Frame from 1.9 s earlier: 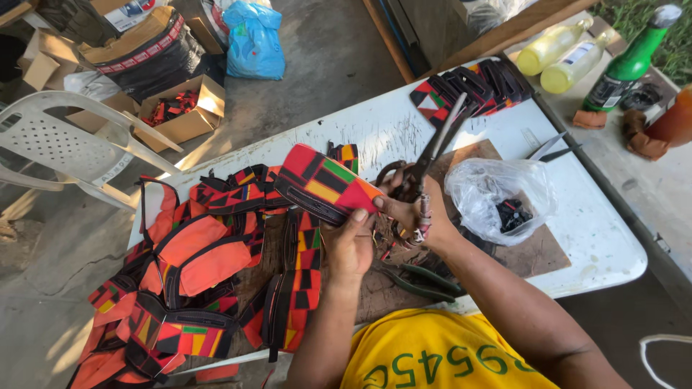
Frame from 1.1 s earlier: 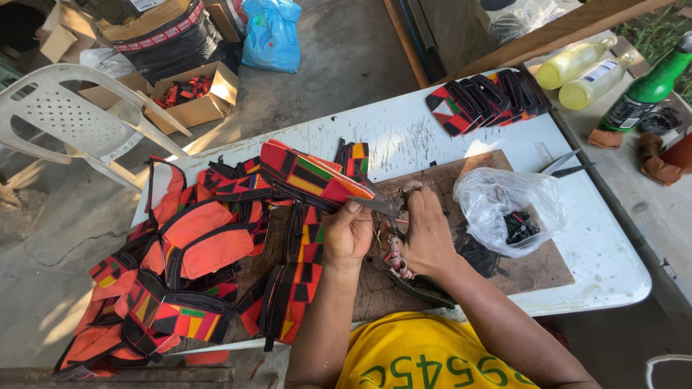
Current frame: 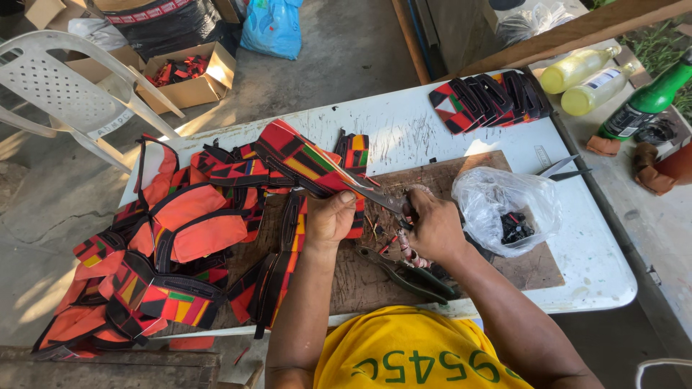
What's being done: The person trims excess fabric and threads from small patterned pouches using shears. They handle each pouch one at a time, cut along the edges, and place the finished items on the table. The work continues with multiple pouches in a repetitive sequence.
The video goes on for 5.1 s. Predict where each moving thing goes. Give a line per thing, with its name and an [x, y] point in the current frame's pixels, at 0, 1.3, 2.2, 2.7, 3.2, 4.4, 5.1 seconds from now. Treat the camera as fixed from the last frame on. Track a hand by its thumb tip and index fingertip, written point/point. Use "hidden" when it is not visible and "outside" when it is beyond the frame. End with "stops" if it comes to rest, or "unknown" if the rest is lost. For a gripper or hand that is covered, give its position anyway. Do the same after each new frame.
large metal shears with wrapped handles: [391, 205] [437, 172] [471, 177] [451, 201] [443, 229] [431, 232] [422, 228]
patterned zip pouch with orange corner: [305, 162] [367, 165] [396, 205] [391, 226] [384, 231] [387, 237] [383, 245]
left hand: [348, 194]/[336, 166] [378, 194]/[377, 179] [384, 223]/[378, 205] [400, 214]/[398, 210] [388, 225]/[385, 217] [393, 234]/[390, 225] [397, 239]/[392, 223]
right hand: [407, 223]/[413, 208] [397, 200]/[414, 197] [422, 202]/[444, 196] [421, 222]/[439, 213] [448, 244]/[466, 223] [455, 245]/[456, 221] [439, 243]/[446, 219]

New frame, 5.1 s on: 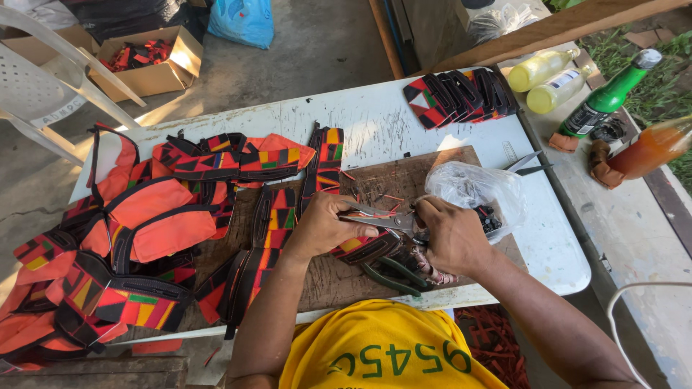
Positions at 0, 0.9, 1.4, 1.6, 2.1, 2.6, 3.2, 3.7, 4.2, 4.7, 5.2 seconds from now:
large metal shears with wrapped handles: [402, 223] [442, 197] [470, 182] [475, 180] [442, 205] [463, 168] [453, 195] [417, 217] [412, 217] [445, 204] [456, 169]
patterned zip pouch with orange corner: [363, 240] [368, 232] [388, 182] [389, 177] [375, 199] [394, 197] [381, 218] [375, 224] [373, 229] [361, 231] [370, 168]
left hand: [378, 234]/[373, 218] [471, 300]/[469, 278] [467, 318]/[463, 300] [375, 206]/[380, 200] [367, 187]/[368, 175] [401, 207]/[382, 169] [378, 200]/[382, 196] [375, 211]/[376, 205] [374, 215]/[376, 208] [379, 214]/[376, 205] [342, 199]/[328, 181]
right hand: [419, 239]/[425, 214] [406, 224]/[420, 216] [430, 195]/[455, 192] [430, 197]/[447, 192] [406, 222]/[418, 215] [418, 201]/[431, 186] [418, 218]/[438, 206] [435, 232]/[441, 207] [425, 231]/[433, 206] [421, 219]/[436, 211] [409, 182]/[430, 181]

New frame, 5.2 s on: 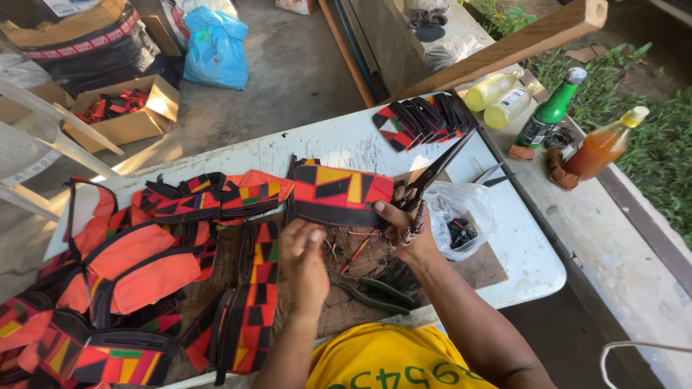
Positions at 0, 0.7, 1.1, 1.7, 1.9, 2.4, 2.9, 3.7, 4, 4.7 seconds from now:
large metal shears with wrapped handles: [419, 188] [379, 202] [349, 242] [339, 244] [335, 245] [331, 248] [332, 249] [335, 256] [340, 252] [357, 231]
patterned zip pouch with orange corner: [341, 198] [307, 202] [270, 186] [264, 191] [266, 188] [261, 190] [270, 189] [288, 213] [288, 215] [299, 232]
left hand: [317, 231]/[302, 215] [346, 220]/[333, 202] [320, 207]/[301, 192] [320, 209]/[298, 188] [321, 203]/[305, 189] [322, 206]/[309, 188] [325, 209]/[315, 191] [321, 213]/[310, 190] [320, 217]/[309, 193] [327, 234]/[317, 210]
right hand: [378, 206]/[398, 201] [361, 215]/[377, 213] [360, 251]/[363, 240] [359, 247]/[369, 232] [350, 250]/[353, 239] [356, 252]/[363, 252] [355, 254]/[364, 254] [361, 267]/[362, 260] [359, 264]/[366, 265] [363, 240]/[376, 243]

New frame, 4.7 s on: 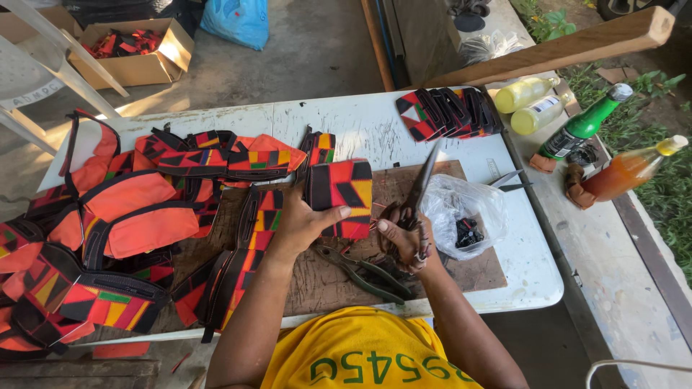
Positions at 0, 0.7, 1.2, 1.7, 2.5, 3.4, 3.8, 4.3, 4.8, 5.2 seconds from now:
large metal shears with wrapped handles: [412, 205] [398, 222] [404, 209] [404, 209] [417, 208] [439, 178] [397, 170] [400, 183] [376, 189] [363, 207]
patterned zip pouch with orange corner: [339, 198] [341, 213] [377, 225] [390, 99] [403, 122] stops
patterned zip pouch with zipper tail: [318, 151] [318, 151] [318, 151] [318, 151] [322, 178] [381, 190] [361, 178] [363, 177] [354, 178] [357, 195]
left hand: [348, 208]/[341, 182] [338, 219]/[335, 205] [358, 245]/[373, 247] [313, 227]/[300, 206] [325, 184]/[306, 178] [354, 216]/[354, 208] [357, 201]/[360, 186] [359, 201]/[360, 185] [353, 200]/[347, 187] [351, 186]/[339, 179]
right hand: [378, 221]/[390, 227] [401, 235]/[409, 226] [417, 193]/[420, 180] [418, 119]/[424, 118] [417, 245]/[421, 231] [392, 211]/[394, 205] [401, 181]/[388, 186] [384, 208]/[389, 196] [368, 215]/[375, 194] [369, 225]/[377, 202]

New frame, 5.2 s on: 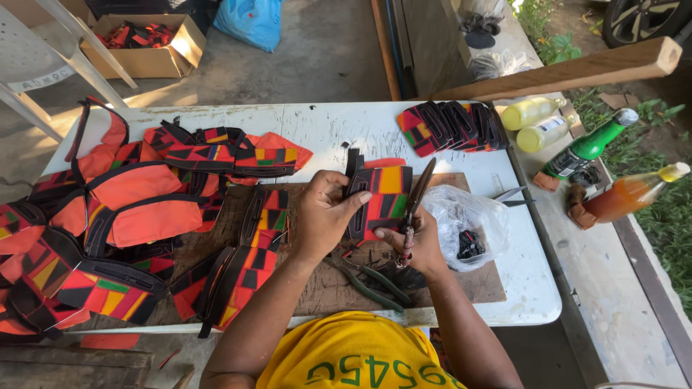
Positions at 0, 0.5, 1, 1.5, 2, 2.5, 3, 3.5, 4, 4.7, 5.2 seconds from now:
large metal shears with wrapped handles: [411, 213] [413, 218] [407, 238] [409, 238] [405, 236] [420, 226] [451, 219] [431, 239] [426, 240] [403, 248] [403, 248]
patterned zip pouch with zipper tail: [379, 202] [380, 203] [341, 234] [339, 240] [339, 241] [334, 246] [337, 242] [333, 215] [334, 215] [333, 262] [336, 270]
left hand: [365, 193]/[353, 185] [360, 191]/[365, 183] [357, 204]/[372, 179] [363, 215]/[380, 190] [361, 218]/[380, 196] [353, 212]/[358, 181] [356, 220]/[354, 197] [356, 235]/[352, 232] [356, 235]/[352, 237] [359, 227]/[348, 209] [352, 246]/[344, 237]
right hand: [378, 232]/[387, 210] [381, 234]/[388, 212] [397, 249]/[405, 247] [396, 252]/[405, 250] [391, 253]/[407, 257] [434, 243]/[444, 227] [441, 221]/[463, 225] [453, 252]/[453, 230] [452, 251]/[446, 227] [440, 239]/[436, 233] [468, 233]/[470, 231]

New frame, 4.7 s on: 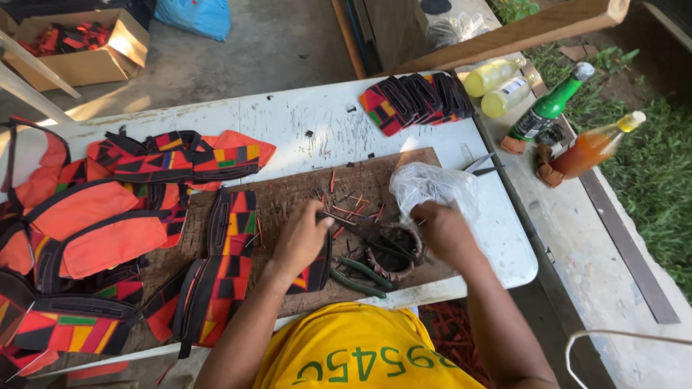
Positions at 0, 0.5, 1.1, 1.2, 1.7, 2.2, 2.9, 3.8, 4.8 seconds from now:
patterned zip pouch with zipper tail: [311, 259] [315, 268] [341, 262] [339, 265] [336, 256] [334, 259] [327, 245] [343, 292] [342, 289]
small metal zipper slider: hidden hidden [361, 218] [355, 218] [352, 218] [354, 223] hidden [343, 245] [345, 246]
left hand: [333, 220]/[320, 203] [328, 241]/[319, 233] [348, 229]/[349, 224] [349, 228]/[350, 222] [346, 221]/[345, 217] [350, 230]/[348, 226] [238, 179]/[241, 181] [329, 244]/[334, 242] [336, 253]/[338, 251]
right hand: [416, 221]/[412, 215] [444, 210]/[446, 208] [374, 217]/[377, 212] [365, 220]/[363, 211] [360, 221]/[360, 215] [360, 226]/[363, 205] [373, 217]/[374, 205] [353, 257]/[346, 224] [356, 258]/[342, 234]

